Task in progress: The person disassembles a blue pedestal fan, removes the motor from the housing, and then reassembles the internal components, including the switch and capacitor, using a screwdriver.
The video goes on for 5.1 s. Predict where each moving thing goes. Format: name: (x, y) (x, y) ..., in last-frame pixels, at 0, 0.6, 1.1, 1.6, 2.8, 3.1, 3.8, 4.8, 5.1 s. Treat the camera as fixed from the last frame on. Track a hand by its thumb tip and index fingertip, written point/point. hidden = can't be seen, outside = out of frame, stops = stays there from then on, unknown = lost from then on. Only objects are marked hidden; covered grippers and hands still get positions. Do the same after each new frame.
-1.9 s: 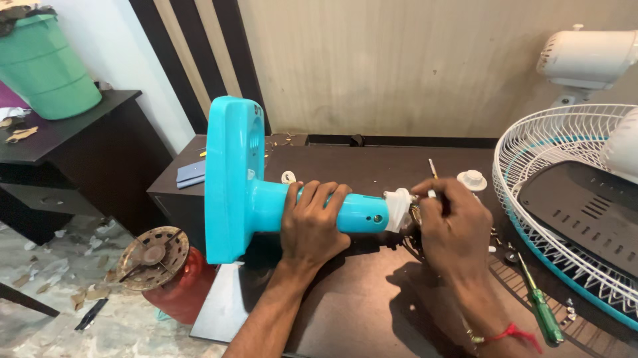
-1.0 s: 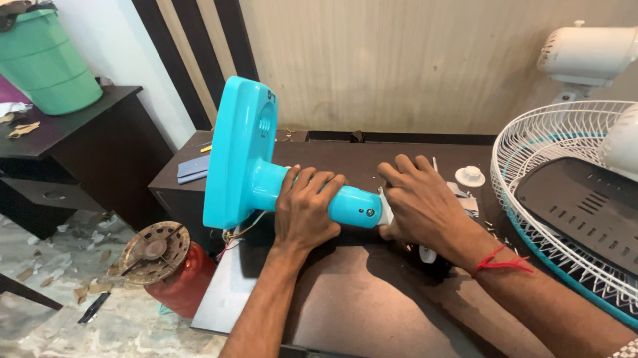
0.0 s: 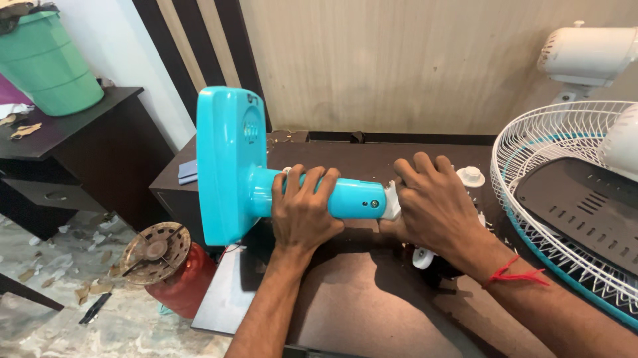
blue fan base with stand column: (259, 187) (253, 194) (250, 193) (250, 196) (248, 200) stops
exposed fan motor: (442, 237) (433, 238) (435, 244) (457, 228) stops
white wing screw: hidden hidden (430, 183) (388, 197) (371, 191) (363, 190) (371, 196) hidden hidden
left hand: (325, 200)/(333, 173) (323, 202)/(326, 169) (322, 200)/(328, 172) (325, 199)/(329, 172) (329, 200)/(330, 172) (327, 199)/(328, 171) (347, 199)/(327, 173) (327, 196)/(326, 172) (327, 197)/(327, 173)
right hand: (373, 233)/(417, 201) (382, 210)/(409, 187) (425, 194)/(409, 174) (379, 206)/(394, 180) (373, 203)/(375, 189) (366, 199)/(368, 195) (356, 215)/(369, 183) (378, 210)/(361, 180) (357, 198)/(362, 192)

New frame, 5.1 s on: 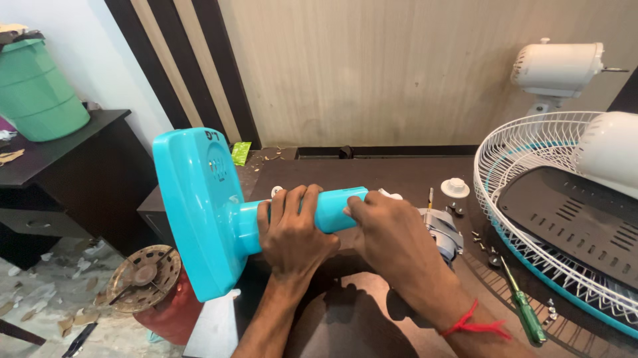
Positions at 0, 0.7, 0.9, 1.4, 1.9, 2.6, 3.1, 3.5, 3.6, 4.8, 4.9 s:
right hand: (346, 215)/(351, 208) (364, 233)/(359, 205) (359, 222)/(366, 214) (344, 211)/(371, 224) (348, 234)/(344, 205) (358, 231)/(372, 224) (346, 226)/(375, 233) (347, 232)/(345, 202) (353, 243)/(346, 207) (354, 231)/(366, 207) (365, 235)/(366, 214)

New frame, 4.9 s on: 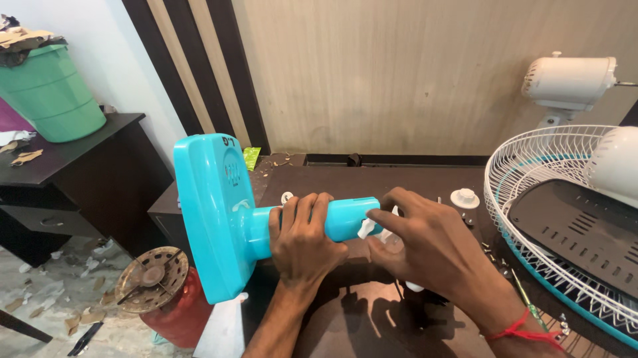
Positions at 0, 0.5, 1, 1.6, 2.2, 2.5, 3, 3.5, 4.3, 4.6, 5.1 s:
right hand: (376, 243)/(377, 221) (356, 243)/(389, 246) (364, 233)/(380, 225) (359, 238)/(387, 238) (361, 228)/(379, 240) (376, 242)/(366, 209) (357, 226)/(381, 233) (374, 244)/(363, 224) (378, 247)/(354, 220) (368, 245)/(365, 223) (353, 220)/(374, 229)

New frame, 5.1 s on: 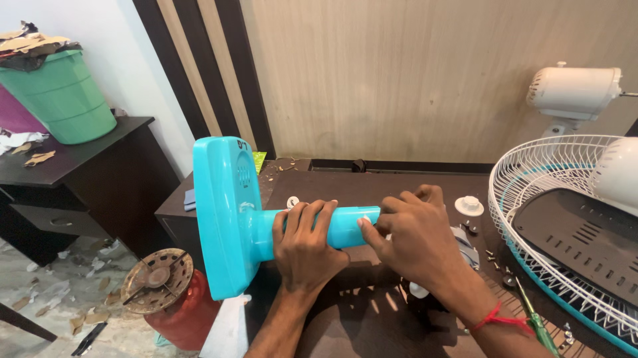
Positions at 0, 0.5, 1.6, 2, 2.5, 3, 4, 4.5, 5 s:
left hand: (328, 231)/(332, 202) (326, 234)/(332, 203) (326, 233)/(331, 203) (327, 232)/(331, 203) (326, 233)/(331, 204) (327, 231)/(330, 205) (326, 234)/(330, 205) (328, 234)/(330, 205) (341, 234)/(330, 207)
right hand: (358, 225)/(378, 234) (375, 251)/(369, 223) (370, 249)/(365, 220) (358, 229)/(385, 238) (374, 251)/(361, 223) (356, 235)/(385, 234) (377, 256)/(358, 229) (359, 253)/(384, 231) (346, 245)/(389, 233)

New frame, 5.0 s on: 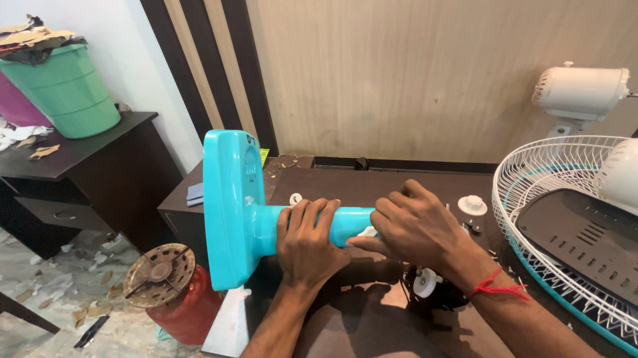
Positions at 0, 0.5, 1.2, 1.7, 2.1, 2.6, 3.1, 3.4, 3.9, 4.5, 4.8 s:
green-handled screwdriver: (540, 308) (540, 308) (540, 308) (540, 308) (540, 308) (540, 308) (545, 327) (547, 312) (513, 240) (413, 239) (413, 245)
left hand: (345, 231)/(335, 204) (332, 232)/(335, 203) (329, 230)/(335, 203) (330, 233)/(335, 206) (330, 233)/(336, 206) (328, 237)/(339, 208) (327, 238)/(340, 208) (329, 238)/(339, 207) (331, 246)/(340, 211) stops
right hand: (350, 242)/(393, 230) (351, 235)/(388, 237) (376, 248)/(373, 231) (381, 247)/(372, 236) (381, 223)/(359, 209) (469, 218)/(474, 177) (534, 340)/(556, 337) (551, 337)/(567, 332) (499, 247)/(513, 217) (398, 254)/(405, 228) (402, 258)/(410, 239)

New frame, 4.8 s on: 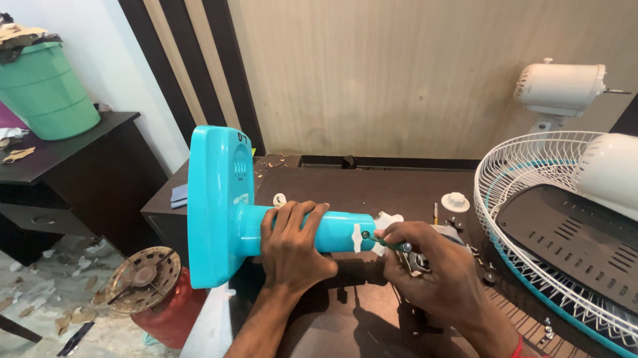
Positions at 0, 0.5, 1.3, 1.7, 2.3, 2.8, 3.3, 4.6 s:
green-handled screwdriver: (391, 244) (387, 246) (382, 249) (372, 242) stops
left hand: (317, 245)/(323, 208) (316, 244)/(323, 207) (315, 243)/(322, 209) (316, 243)/(322, 209) (316, 245)/(321, 208) (316, 245)/(322, 204) (318, 249)/(332, 212) (340, 264)/(358, 230)
right hand: (386, 256)/(394, 236) (384, 258)/(389, 244) (381, 262)/(389, 242) (386, 258)/(378, 233) (376, 253)/(392, 239) stops

